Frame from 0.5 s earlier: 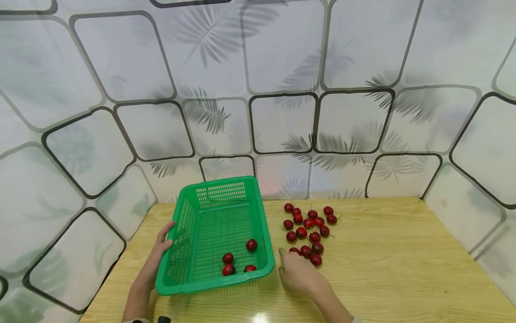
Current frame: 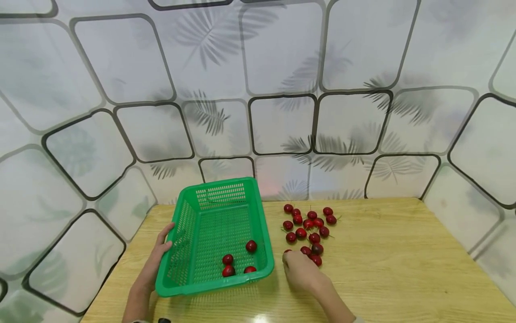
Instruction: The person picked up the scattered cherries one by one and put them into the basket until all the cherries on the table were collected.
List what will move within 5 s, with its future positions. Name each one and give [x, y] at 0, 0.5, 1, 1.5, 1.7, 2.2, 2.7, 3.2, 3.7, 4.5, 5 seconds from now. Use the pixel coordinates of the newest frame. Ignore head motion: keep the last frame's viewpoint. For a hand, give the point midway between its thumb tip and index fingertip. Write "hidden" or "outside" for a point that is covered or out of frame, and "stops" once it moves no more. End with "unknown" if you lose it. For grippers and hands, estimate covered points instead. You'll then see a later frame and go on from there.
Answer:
red cherry: [288, 253] [291, 241] [272, 225] [228, 237] [215, 248] [215, 258] [217, 266] [220, 271] stops
right hand: [284, 268] [289, 252] [269, 241] [229, 250] [221, 254] [220, 259] [223, 266] [223, 266] [218, 259] [252, 225] [294, 232]

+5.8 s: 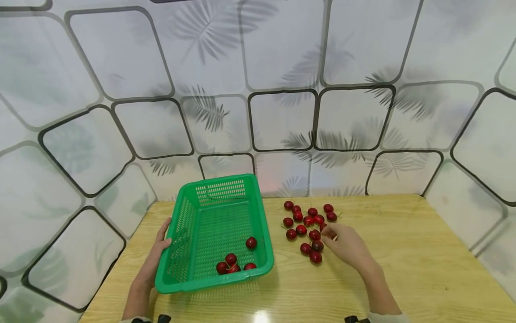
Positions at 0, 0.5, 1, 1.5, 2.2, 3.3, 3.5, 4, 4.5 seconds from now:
red cherry: [317, 246] [317, 246] [317, 246] [317, 246] [318, 245] [319, 240] [318, 236] [308, 222] [266, 230]
right hand: [321, 238] [325, 244] [326, 241] [325, 244] [325, 248] [331, 250] [329, 245] [317, 233] [279, 240]

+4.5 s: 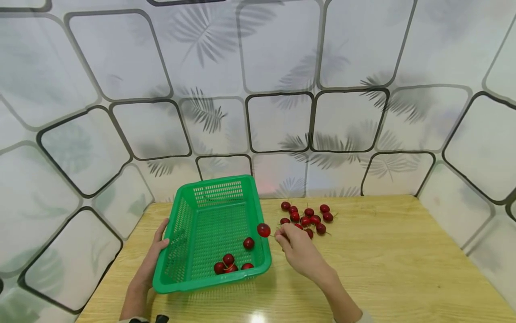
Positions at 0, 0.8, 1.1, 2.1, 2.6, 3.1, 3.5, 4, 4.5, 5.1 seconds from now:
red cherry: [264, 230] [222, 252] [221, 264] stops
right hand: [276, 239] [240, 250] [235, 256] [235, 260] [221, 248] [232, 236] [251, 231] [280, 236] [296, 234] [317, 235]

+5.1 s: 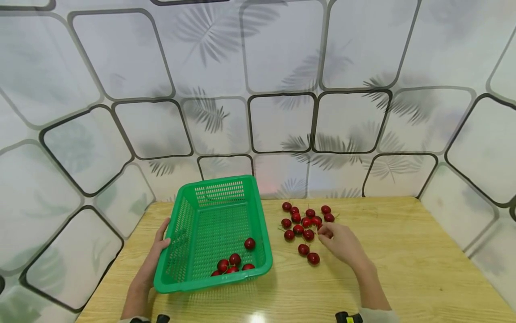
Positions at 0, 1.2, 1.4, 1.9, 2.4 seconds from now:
right hand: [318, 236] [312, 249] [312, 248] [313, 251] [320, 252]

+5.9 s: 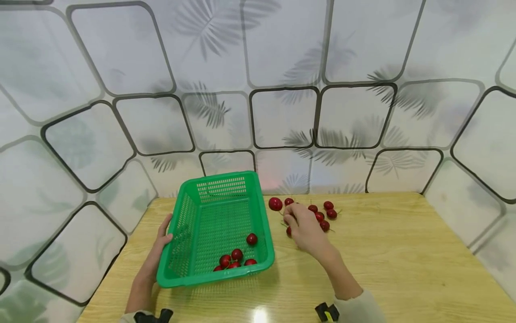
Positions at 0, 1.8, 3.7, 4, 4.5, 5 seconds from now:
red cherry: [276, 204] [232, 240] [241, 236] stops
right hand: [285, 218] [240, 243] [343, 210] [339, 213] stops

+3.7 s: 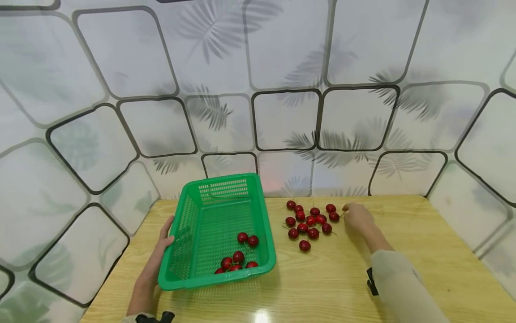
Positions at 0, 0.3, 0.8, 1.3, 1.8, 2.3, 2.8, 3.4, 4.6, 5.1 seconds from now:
red cherry: [331, 208] [331, 208] [332, 208] [330, 208] [316, 199] [283, 198] [245, 217] [231, 240] [237, 247] [237, 246]
right hand: [345, 213] [342, 215] [341, 219] [341, 215] [329, 207] [296, 205] [258, 221] [244, 240] [248, 248] [248, 245]

